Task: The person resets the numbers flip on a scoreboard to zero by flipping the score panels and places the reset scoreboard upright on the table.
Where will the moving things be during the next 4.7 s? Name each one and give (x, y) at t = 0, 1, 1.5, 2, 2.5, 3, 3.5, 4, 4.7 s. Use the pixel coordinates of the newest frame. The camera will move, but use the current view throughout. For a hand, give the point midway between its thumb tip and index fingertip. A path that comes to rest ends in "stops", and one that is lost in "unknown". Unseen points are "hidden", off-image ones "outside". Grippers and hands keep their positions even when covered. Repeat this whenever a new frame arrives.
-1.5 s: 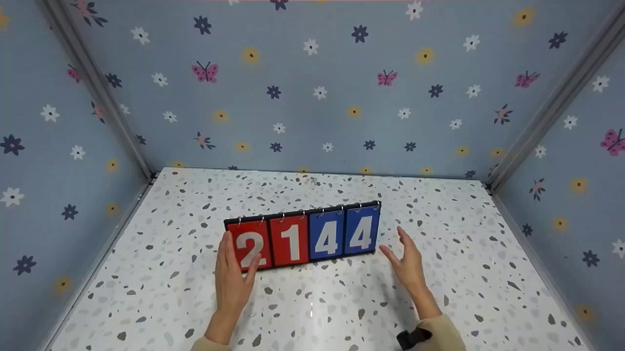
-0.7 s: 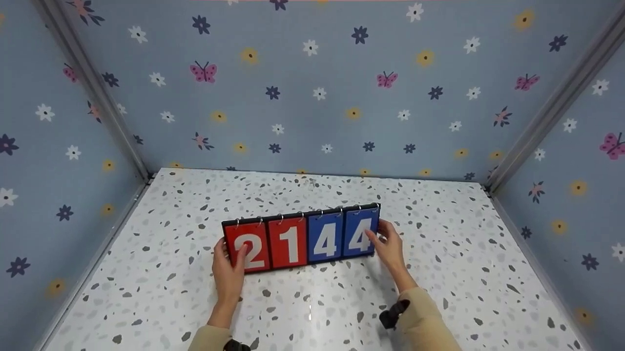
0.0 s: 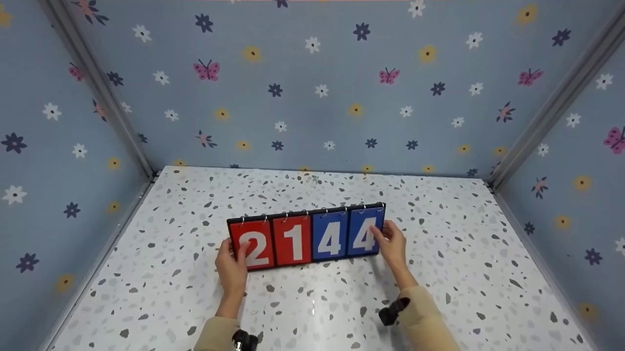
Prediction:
flip scoreboard: (309, 238) (324, 257) (332, 268) (336, 275) stops
blue number 4 card: (365, 232) (384, 258) (393, 270) (398, 279) (399, 279) (399, 279) (399, 278) (398, 280) (403, 288)
left hand: (237, 235) (249, 248) (254, 258) (258, 263) stops
right hand: (367, 220) (385, 248) (394, 259) (400, 267) (402, 267) (413, 270) (405, 274) (403, 277) (413, 277)

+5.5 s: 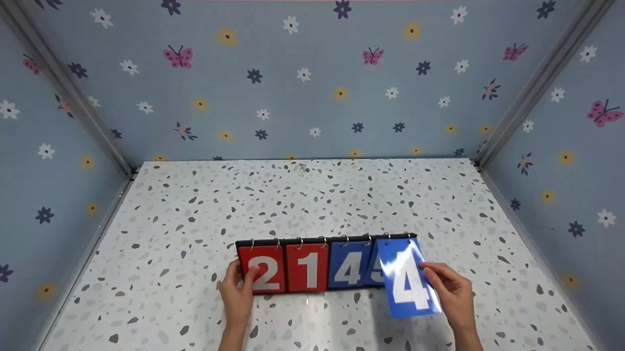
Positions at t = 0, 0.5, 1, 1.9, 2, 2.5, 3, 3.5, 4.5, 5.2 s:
blue number 4 card: (406, 278) (414, 264) (415, 224) (393, 201) (392, 204) hidden hidden hidden hidden hidden
blue number 5 card: (378, 268) (378, 268) (378, 268) (378, 268) (378, 268) (378, 268) (378, 268) (378, 268) (388, 263) (391, 267)
right hand: (417, 261) (422, 251) (420, 226) (401, 198) (401, 200) (404, 208) (417, 231) (402, 253) (395, 260) (399, 261)

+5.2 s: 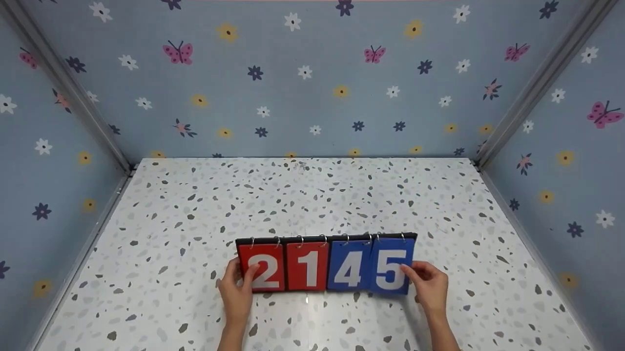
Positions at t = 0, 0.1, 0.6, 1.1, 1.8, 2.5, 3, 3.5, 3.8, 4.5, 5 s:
blue number 5 card: (393, 266) (392, 268) (397, 276) (403, 278) (413, 240) (398, 203) (388, 205) hidden hidden hidden hidden
right hand: (399, 260) (400, 259) (403, 261) (413, 261) (413, 235) (403, 205) (397, 202) (403, 210) (409, 216) (402, 251) (393, 256)

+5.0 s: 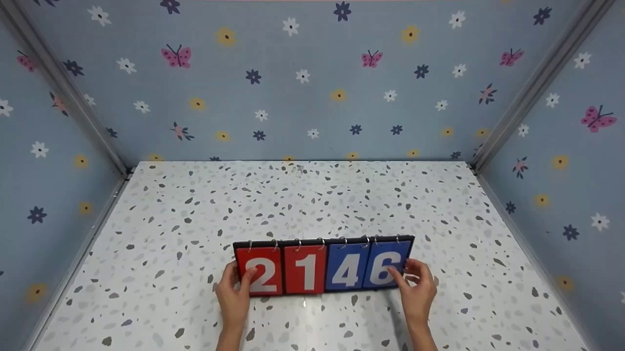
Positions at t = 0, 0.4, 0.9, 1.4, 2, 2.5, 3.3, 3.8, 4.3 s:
blue number 6 card: (387, 264) (387, 263) (388, 265) (394, 273) (400, 281) (406, 269) (399, 208) (390, 208) (385, 227)
right hand: (391, 259) (391, 259) (393, 261) (402, 261) (411, 263) (414, 254) (405, 212) (400, 204) (400, 217)

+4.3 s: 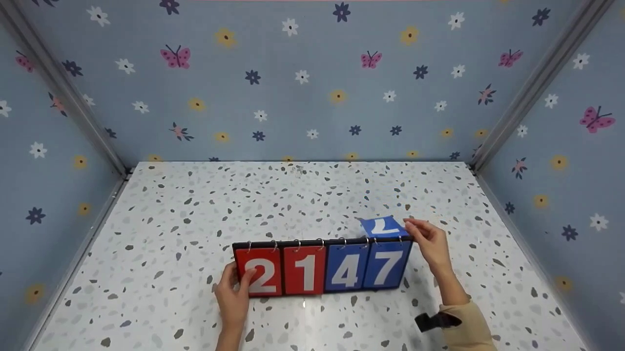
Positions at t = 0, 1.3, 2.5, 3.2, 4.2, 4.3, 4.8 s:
blue number 7 card: (387, 265) (387, 265) (391, 271) (405, 279) (404, 208) (400, 204) (388, 208)
right hand: (399, 217) (393, 255) (399, 258) (414, 258) (409, 212) (405, 208) (399, 205)

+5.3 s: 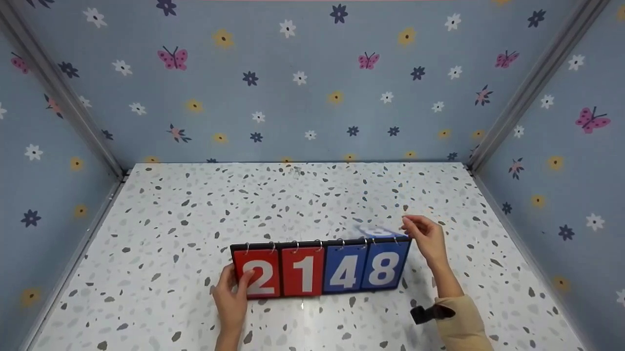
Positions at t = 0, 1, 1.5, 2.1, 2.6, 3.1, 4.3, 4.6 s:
blue number 8 card: (385, 266) (385, 266) (385, 266) (384, 265) (387, 271) (394, 280) (409, 230) (401, 211)
right hand: (398, 214) (398, 254) (391, 259) (388, 263) (392, 265) (401, 267) (411, 231) (406, 213)

